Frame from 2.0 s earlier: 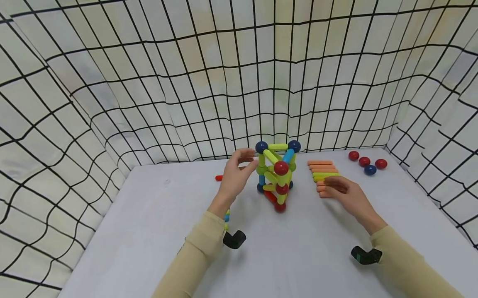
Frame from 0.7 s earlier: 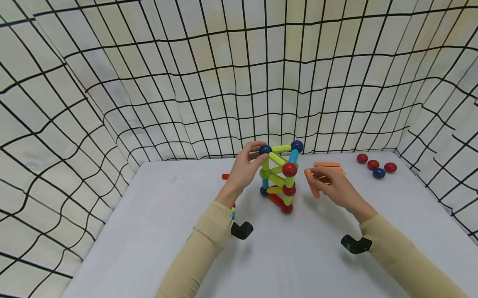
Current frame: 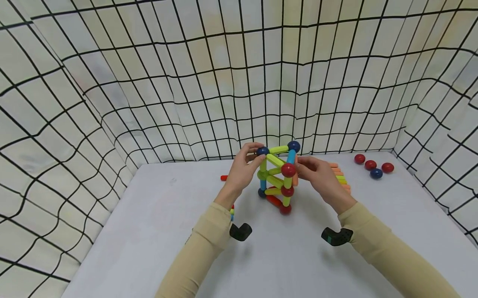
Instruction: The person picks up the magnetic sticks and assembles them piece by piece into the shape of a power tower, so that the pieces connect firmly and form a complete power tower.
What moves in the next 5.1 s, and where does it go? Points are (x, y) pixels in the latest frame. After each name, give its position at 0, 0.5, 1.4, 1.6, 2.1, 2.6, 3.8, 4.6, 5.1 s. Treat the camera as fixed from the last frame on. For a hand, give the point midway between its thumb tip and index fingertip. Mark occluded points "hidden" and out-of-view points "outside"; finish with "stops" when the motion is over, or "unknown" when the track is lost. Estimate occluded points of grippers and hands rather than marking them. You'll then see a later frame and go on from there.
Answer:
long orange stick: (336, 191) (336, 191) (336, 191) (336, 191) (336, 191) (336, 191) (336, 191) (333, 198) (301, 171)
left hand: (255, 152) (252, 154) (277, 188) (278, 188) (277, 186) (250, 169) (250, 151) (255, 147) (256, 147)
right hand: (285, 162) (285, 162) (282, 171) (281, 170) (281, 172) (281, 188) (319, 183) (321, 197) (291, 168)

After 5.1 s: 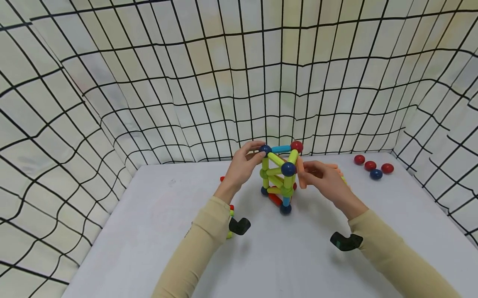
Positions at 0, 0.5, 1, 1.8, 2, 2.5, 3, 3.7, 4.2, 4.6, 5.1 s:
short red stick: (223, 179) (223, 179) (223, 179) (223, 179) (223, 179) (223, 179) (227, 178) (242, 155) (262, 149) (267, 148) (268, 150)
left hand: (256, 148) (256, 148) (255, 149) (253, 174) (252, 180) (217, 177) (217, 177) (235, 158) (255, 152) (258, 152) (254, 171)
right hand: (291, 170) (285, 166) (282, 166) (285, 185) (290, 182) (291, 182) (291, 182) (291, 182) (291, 183) (291, 183) (290, 187)

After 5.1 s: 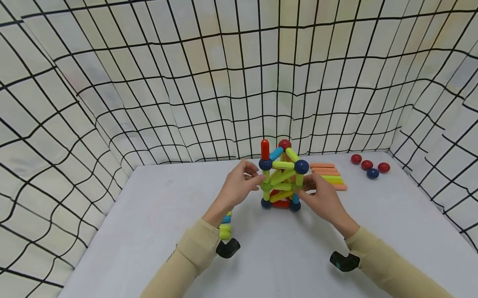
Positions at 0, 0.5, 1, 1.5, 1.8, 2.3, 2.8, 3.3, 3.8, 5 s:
long orange stick: hidden (279, 163) (279, 162) (280, 162) (280, 162) hidden hidden hidden (284, 185) hidden
short red stick: (265, 150) (271, 138) (271, 138) (271, 138) (271, 138) (271, 138) (271, 138) (283, 136) (302, 152) hidden
short red stick: (224, 208) (224, 208) (224, 208) (225, 206) (236, 185) (264, 163) (267, 162) (262, 155) (268, 140) hidden
left hand: (252, 171) (252, 164) (225, 194) (220, 203) (231, 181) (255, 159) (255, 164) (253, 189) (249, 174) (221, 208)
right hand: (288, 186) (283, 193) (288, 183) (289, 183) (288, 183) (288, 183) (288, 183) (287, 191) (280, 199) unknown

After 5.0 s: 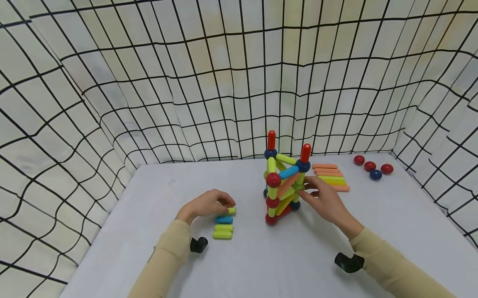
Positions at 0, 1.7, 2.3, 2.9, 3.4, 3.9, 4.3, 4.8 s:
short red stick: hidden (283, 138) (283, 138) (283, 138) (283, 138) (283, 139) (283, 140) (271, 144)
short lime green stick: (229, 211) (261, 157) (261, 156) (261, 157) (261, 157) (261, 156) (260, 158) (267, 169)
dark blue ball: (376, 175) (376, 175) (375, 174) (335, 146) (289, 124) (284, 124) (285, 124) (272, 128)
left hand: (223, 207) (253, 168) (252, 164) (253, 164) (253, 164) (253, 164) (254, 169) (261, 181)

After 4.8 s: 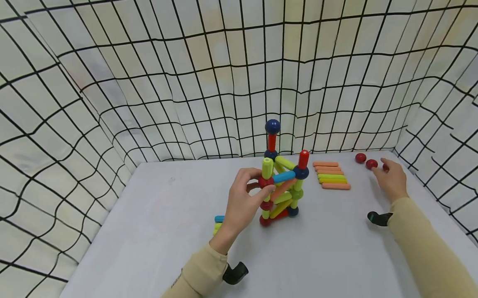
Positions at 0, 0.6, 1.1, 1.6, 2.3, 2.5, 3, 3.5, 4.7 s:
short red stick: (303, 160) (305, 159) (305, 159) (305, 159) (305, 158) (305, 155) (295, 140) (295, 140) (284, 142)
short red stick: (271, 142) (270, 144) (270, 144) (271, 145) (270, 144) (268, 145) (266, 154) (265, 155) (265, 165)
short lime green stick: (267, 168) (270, 171) (270, 171) (270, 171) (270, 171) (273, 171) (304, 165) stops
dark blue ball: (273, 127) (272, 128) (271, 129) (271, 129) (271, 129) (269, 128) (265, 139) (265, 138) (264, 149)
red ball: (371, 164) (371, 168) (350, 151) (310, 144) (309, 144) (308, 140) (298, 124) (298, 124) (286, 126)
left hand: (261, 179) (263, 182) (261, 178) (261, 178) (261, 182) (263, 183) (287, 189) (257, 164) (260, 176)
right hand: (366, 161) (356, 167) (339, 149) (303, 142) (299, 159) (295, 166) (290, 150) (349, 147) unknown

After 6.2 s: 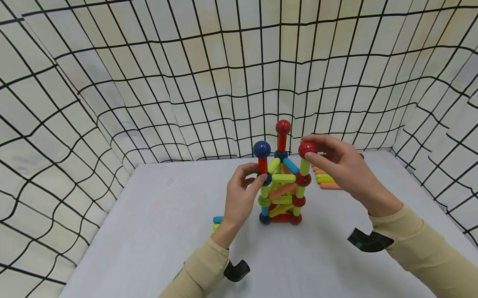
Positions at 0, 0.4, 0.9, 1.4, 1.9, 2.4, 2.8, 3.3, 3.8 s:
short lime green stick: (305, 166) (306, 166) (306, 167) (306, 168) (306, 168) (306, 167) (306, 167) (306, 168) (304, 155)
red ball: (283, 127) (283, 127) (283, 127) (283, 127) (283, 127) (283, 127) (283, 128) (283, 127) (272, 125)
red ball: (308, 150) (311, 150) (311, 150) (311, 151) (311, 151) (310, 151) (311, 151) (311, 151) (308, 140)
short light blue stick: (219, 219) (219, 219) (219, 219) (224, 220) (230, 212) (266, 135) (272, 136) (274, 137) (269, 136)
left hand: (253, 170) (253, 170) (227, 191) (217, 216) (226, 206) (251, 132) (258, 130) (253, 137) (253, 171)
right hand: (296, 148) (300, 149) (299, 175) (297, 177) (294, 176) (293, 176) (293, 176) (293, 177) (294, 168)

